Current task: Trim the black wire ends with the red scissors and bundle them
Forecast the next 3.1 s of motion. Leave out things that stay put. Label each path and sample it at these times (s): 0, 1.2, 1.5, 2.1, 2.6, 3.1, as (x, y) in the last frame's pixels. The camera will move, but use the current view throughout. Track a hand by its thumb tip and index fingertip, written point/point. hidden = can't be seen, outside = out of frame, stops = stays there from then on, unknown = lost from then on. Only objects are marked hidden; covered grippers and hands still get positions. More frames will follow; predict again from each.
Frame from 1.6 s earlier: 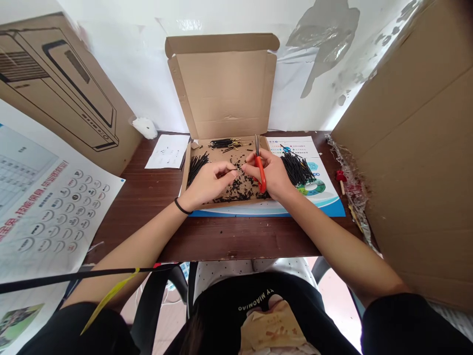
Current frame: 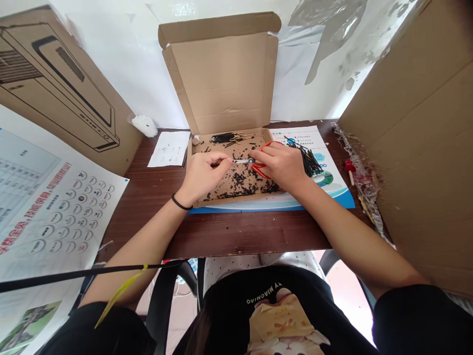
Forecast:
red-handled scissors: (255, 162) (263, 155) stops
short black wire piece: (233, 161) (237, 162) (241, 164) (243, 168) (245, 167) (241, 165)
left hand: (230, 161)/(232, 169) (236, 161)/(238, 165) (243, 167)/(242, 170) (243, 171)/(242, 183) (247, 173)/(243, 178) (246, 167)/(243, 174)
right hand: (252, 160)/(250, 158) (241, 161)/(248, 154) (242, 160)/(247, 154) (244, 167)/(248, 158) (249, 165)/(255, 155) (243, 167)/(249, 159)

